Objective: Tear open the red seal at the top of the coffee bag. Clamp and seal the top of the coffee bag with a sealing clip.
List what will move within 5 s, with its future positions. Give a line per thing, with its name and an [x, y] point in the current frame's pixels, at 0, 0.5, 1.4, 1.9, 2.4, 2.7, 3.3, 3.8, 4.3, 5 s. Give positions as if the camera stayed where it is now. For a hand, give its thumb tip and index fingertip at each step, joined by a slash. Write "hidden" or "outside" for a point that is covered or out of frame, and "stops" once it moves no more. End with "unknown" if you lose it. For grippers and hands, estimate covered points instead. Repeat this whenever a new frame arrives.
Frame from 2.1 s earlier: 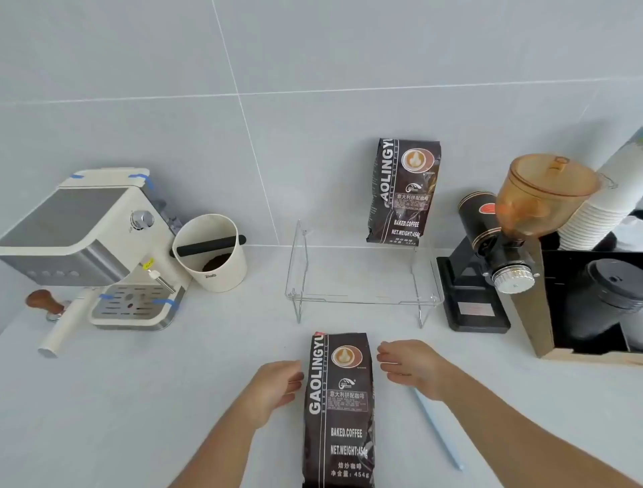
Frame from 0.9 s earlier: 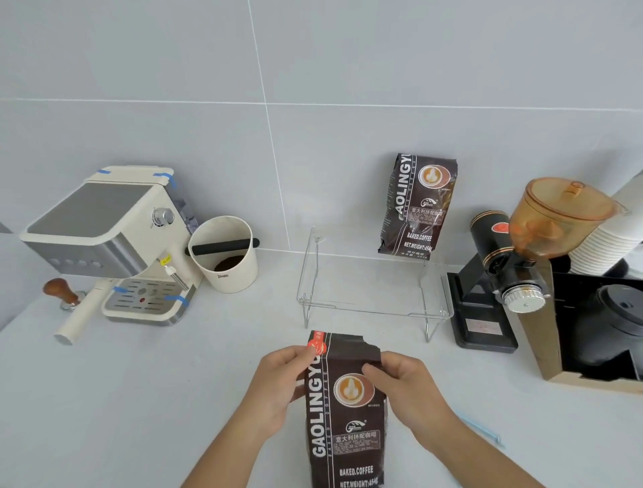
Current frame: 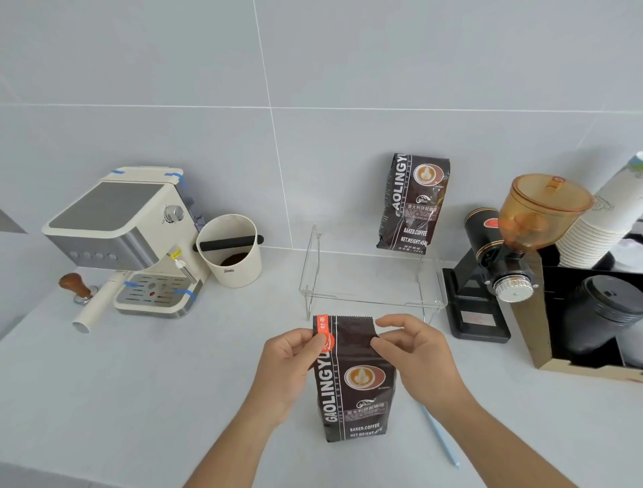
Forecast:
dark brown coffee bag: [355, 384] [350, 369] [349, 370] [350, 377] [355, 376] [351, 378] [351, 379] [353, 376] [356, 372] [358, 370]
light blue sealing clip: [440, 436] [440, 436] [440, 436] [440, 436] [440, 436] [440, 436] [442, 410] [430, 364] [369, 335] [353, 338]
left hand: [325, 336]/[335, 342] [325, 336]/[316, 306] [327, 345]/[334, 326] [330, 348]/[335, 342] [324, 349]/[329, 345] [319, 355]/[324, 353] [318, 358]/[325, 349] [316, 349]/[322, 344] [325, 340]/[332, 332] [326, 342]/[332, 309]
right hand: [374, 342]/[376, 328] [369, 336]/[356, 322] [358, 329]/[353, 329] [366, 359]/[354, 350] [380, 350]/[379, 350] [442, 343]/[435, 341] [477, 417]/[474, 424] [463, 375]/[454, 370] [409, 323]/[398, 313] [380, 315]/[366, 309]

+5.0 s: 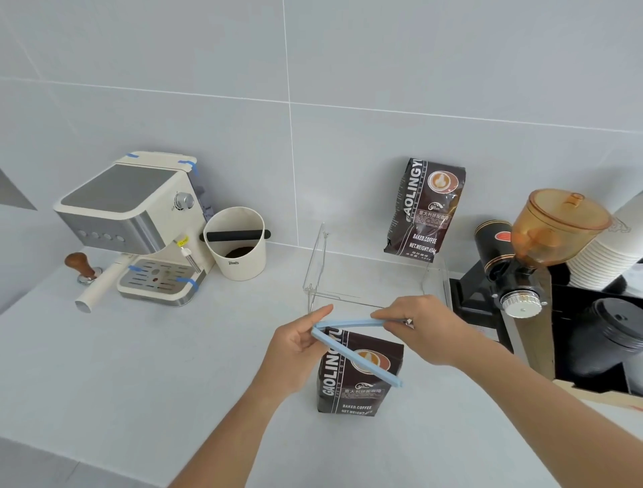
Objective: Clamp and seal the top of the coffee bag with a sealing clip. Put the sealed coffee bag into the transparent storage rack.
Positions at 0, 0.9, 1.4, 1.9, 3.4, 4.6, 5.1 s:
light blue sealing clip: [358, 339] [361, 337] [363, 341] [362, 345] [365, 344] [355, 354] [355, 338]
left hand: [328, 342]/[336, 309] [322, 344]/[329, 323] [326, 354]/[329, 329] [338, 348]/[341, 325] [349, 340]/[351, 329] [329, 407]/[331, 366] [328, 394]/[331, 363]
right hand: [385, 319]/[370, 311] [381, 360]/[378, 312] [382, 360]/[378, 324] [384, 359]/[380, 329] [394, 352]/[393, 346] [371, 405]/[370, 361] [374, 393]/[370, 353]

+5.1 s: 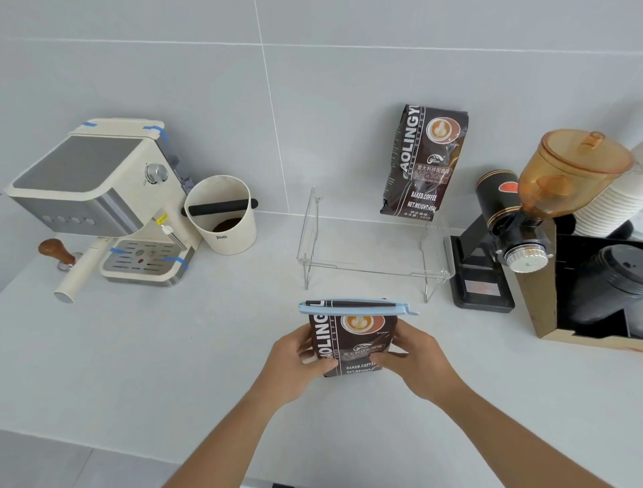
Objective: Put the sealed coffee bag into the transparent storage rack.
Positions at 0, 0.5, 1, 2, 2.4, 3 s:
dark brown coffee bag: [353, 339] [348, 252] [351, 167] stops
light blue sealing clip: [356, 308] [356, 198] [360, 100] [355, 124] [354, 113] [355, 112]
left hand: [331, 365]/[332, 334] [320, 288]/[314, 248] [325, 201]/[323, 166] [328, 185]/[326, 160] [329, 181]/[326, 152] [331, 179]/[330, 168]
right hand: [378, 360]/[371, 322] [375, 281]/[375, 237] [372, 196]/[384, 155] [362, 190]/[366, 163] [363, 187]/[364, 160] [366, 182]/[364, 162]

